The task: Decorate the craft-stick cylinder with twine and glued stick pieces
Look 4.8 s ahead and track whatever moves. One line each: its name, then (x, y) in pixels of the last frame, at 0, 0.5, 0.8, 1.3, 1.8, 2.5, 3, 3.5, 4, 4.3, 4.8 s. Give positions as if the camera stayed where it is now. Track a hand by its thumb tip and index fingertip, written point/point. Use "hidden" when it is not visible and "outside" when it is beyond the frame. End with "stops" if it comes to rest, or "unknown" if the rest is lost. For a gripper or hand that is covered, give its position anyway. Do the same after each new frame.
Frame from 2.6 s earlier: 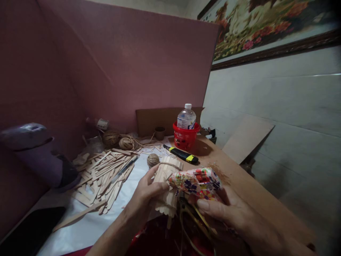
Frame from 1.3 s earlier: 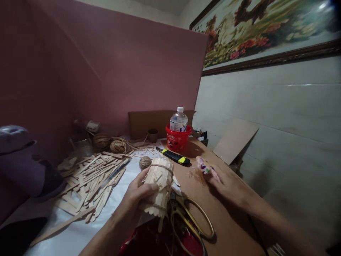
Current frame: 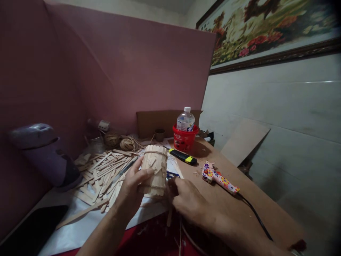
craft-stick cylinder with twine: (153, 171) (163, 180) (166, 181) (166, 183) (166, 183) (165, 184) (165, 185) (166, 183) (166, 183) stops
thin wooden stick: hidden (179, 180) (174, 183) (173, 181) (173, 181) (171, 181) (172, 180) (173, 180) (173, 178) (172, 180) (182, 175)
left hand: (155, 168)/(155, 154) (164, 176)/(165, 160) (167, 180)/(167, 160) (169, 181)/(166, 162) (169, 182)/(165, 161) (168, 183)/(165, 163) (169, 184)/(166, 163) (169, 182)/(168, 163) (169, 181)/(163, 162) (170, 181)/(163, 161) (167, 174)/(171, 164)
right hand: (177, 191)/(170, 192) (188, 181)/(184, 187) (187, 182)/(181, 187) (184, 180)/(178, 185) (185, 180)/(179, 188) (181, 179)/(179, 187) (182, 178)/(180, 187) (181, 177)/(180, 186) (181, 177)/(179, 186) (180, 179)/(178, 188) (186, 173)/(186, 182)

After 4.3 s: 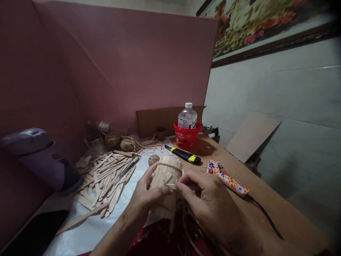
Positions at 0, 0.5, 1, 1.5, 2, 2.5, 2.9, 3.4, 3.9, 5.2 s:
thin wooden stick: (172, 184) (183, 179) (180, 185) (178, 186) (183, 184) (181, 186) (203, 193) (202, 179) (198, 177) (202, 182)
left hand: (170, 186)/(163, 162) (167, 179)/(172, 166) (165, 181)/(171, 167) (168, 184)/(171, 167) (159, 180)/(170, 166) (164, 180)/(172, 167) (168, 183)/(171, 168) (168, 181)/(172, 166) (171, 188)/(173, 167) (170, 190)/(172, 167)
right hand: (181, 183)/(180, 193) (188, 177)/(187, 187) (187, 183)/(185, 190) (185, 183)/(184, 193) (187, 183)/(186, 190) (187, 186)/(184, 192) (194, 191)/(190, 187) (200, 179)/(192, 177) (192, 176)/(186, 178) (198, 182)/(192, 182)

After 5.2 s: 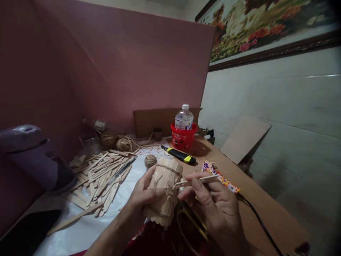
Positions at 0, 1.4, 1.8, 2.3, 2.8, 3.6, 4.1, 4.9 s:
craft-stick cylinder with twine: (164, 191) (165, 191) (161, 184) (161, 185) (161, 185) (164, 189) (167, 193) (166, 192)
left hand: (165, 188)/(168, 166) (164, 192)/(169, 166) (163, 185)/(156, 159) (167, 187)/(154, 156) (170, 188)/(155, 158) (170, 191)/(159, 160) (168, 196)/(169, 165) (167, 193)/(167, 165)
right hand: (192, 181)/(186, 180) (190, 178)/(184, 178) (187, 174)/(187, 186) (177, 187)/(174, 191) (177, 190)/(174, 194) (184, 193)/(174, 200) (188, 199)/(175, 198) (186, 206)/(172, 192)

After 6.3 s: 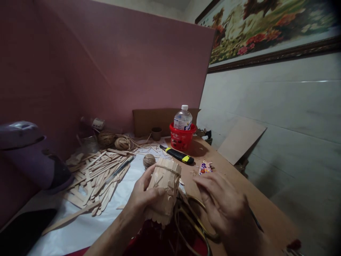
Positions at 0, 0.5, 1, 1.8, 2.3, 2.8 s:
floral-patterned glue gun: (208, 169) (211, 175) (214, 162) (208, 195) (206, 197) hidden
right hand: (202, 186)/(193, 181) (215, 182)/(215, 179) (217, 169)/(210, 166) (204, 213)/(195, 201) (202, 212)/(197, 206) unknown

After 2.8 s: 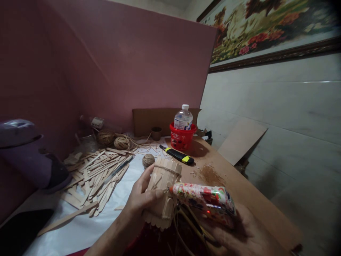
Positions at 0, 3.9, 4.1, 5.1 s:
craft-stick cylinder with twine: (163, 193) (144, 174) (151, 181) (161, 192)
left hand: (163, 189)/(163, 165) (142, 174)/(143, 164) (149, 177)/(153, 159) (165, 186)/(161, 163)

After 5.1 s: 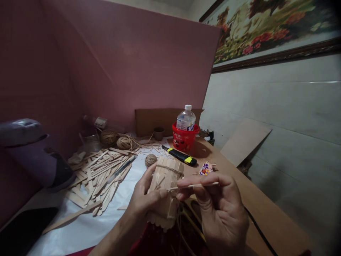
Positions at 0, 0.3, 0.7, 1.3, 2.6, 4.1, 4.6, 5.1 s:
thin wooden stick: (193, 186) (194, 186) (196, 186) (197, 187) (191, 191) (190, 193) stops
left hand: (169, 186)/(164, 163) (168, 187)/(165, 163) (169, 186)/(163, 162) (171, 186)/(162, 160) (165, 182)/(172, 169) (166, 185)/(171, 169) (164, 181)/(170, 167) (167, 185)/(170, 168)
right hand: (198, 185)/(202, 186) (197, 184)/(201, 185) (200, 185)/(204, 187) (200, 189)/(205, 188) (203, 195)/(209, 196) (201, 206)/(213, 204) (204, 207)/(212, 206) (203, 205)/(211, 204)

